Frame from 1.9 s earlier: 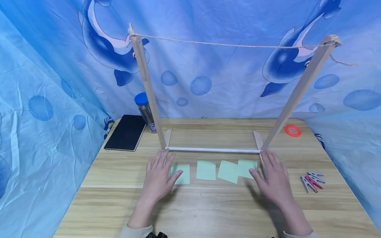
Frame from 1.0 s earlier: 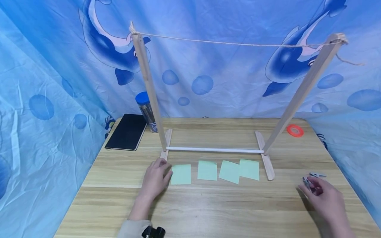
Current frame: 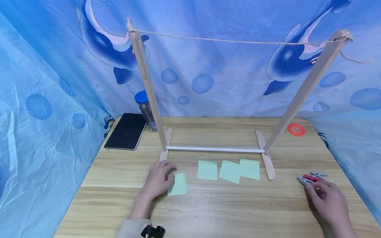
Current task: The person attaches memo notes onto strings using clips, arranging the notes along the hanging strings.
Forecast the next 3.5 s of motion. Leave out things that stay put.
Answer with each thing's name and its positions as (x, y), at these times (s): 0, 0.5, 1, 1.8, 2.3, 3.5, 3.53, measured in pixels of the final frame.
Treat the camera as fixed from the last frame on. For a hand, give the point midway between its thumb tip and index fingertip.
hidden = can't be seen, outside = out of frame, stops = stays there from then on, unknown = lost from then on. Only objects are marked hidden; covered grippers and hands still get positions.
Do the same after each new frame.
green memo note: (178, 184) (181, 184) (178, 185) (182, 188) (187, 178) (189, 117) (189, 115)
gray clothespin: (305, 181) (304, 180) (299, 178) (292, 175) (280, 163) (262, 119) (261, 118)
left hand: (172, 173) (177, 179) (181, 177) (177, 175) (176, 170) (173, 106) (173, 106)
right hand: (310, 189) (308, 183) (302, 181) (295, 177) (283, 164) (258, 120) (258, 120)

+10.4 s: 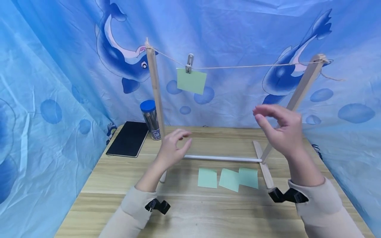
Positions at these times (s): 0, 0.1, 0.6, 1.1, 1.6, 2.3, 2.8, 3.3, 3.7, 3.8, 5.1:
green memo note: (207, 178) (207, 178) (207, 178) (207, 178) (208, 178) (208, 177) (208, 178) (208, 170) (208, 171) (209, 171) (204, 168)
left hand: (188, 138) (192, 144) (198, 165) (200, 172) (200, 172) (199, 171) (198, 171) (196, 167) (197, 166) (197, 165) (196, 159)
right hand: (255, 112) (258, 121) (267, 152) (287, 165) (301, 179) (316, 194) (317, 192) (319, 193) (314, 195) (313, 195) (320, 186)

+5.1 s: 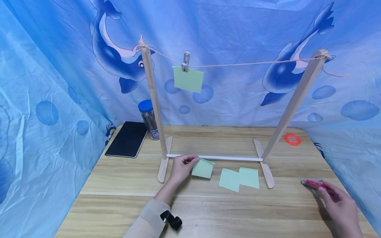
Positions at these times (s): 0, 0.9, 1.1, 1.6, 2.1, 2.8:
green memo note: (203, 169) (208, 151) (208, 146) (213, 132) (221, 116) (222, 97)
red clothespin: (314, 184) (294, 154) (287, 144) (278, 126) (268, 98) (253, 65)
left hand: (195, 159) (199, 141) (200, 135) (203, 120) (210, 102) (209, 84)
right hand: (322, 186) (301, 154) (294, 146) (285, 123) (274, 95) (259, 57)

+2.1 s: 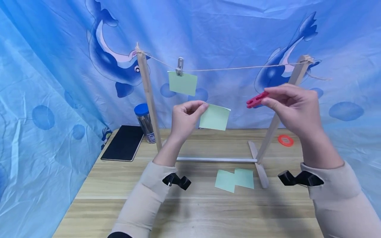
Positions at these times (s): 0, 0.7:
green memo note: (214, 117) (215, 100)
red clothespin: (258, 100) (242, 70)
left hand: (204, 104) (202, 87)
right hand: (263, 96) (247, 62)

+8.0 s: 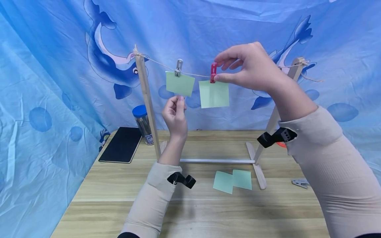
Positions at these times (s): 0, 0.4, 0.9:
green memo note: (214, 95) (214, 92) (215, 87)

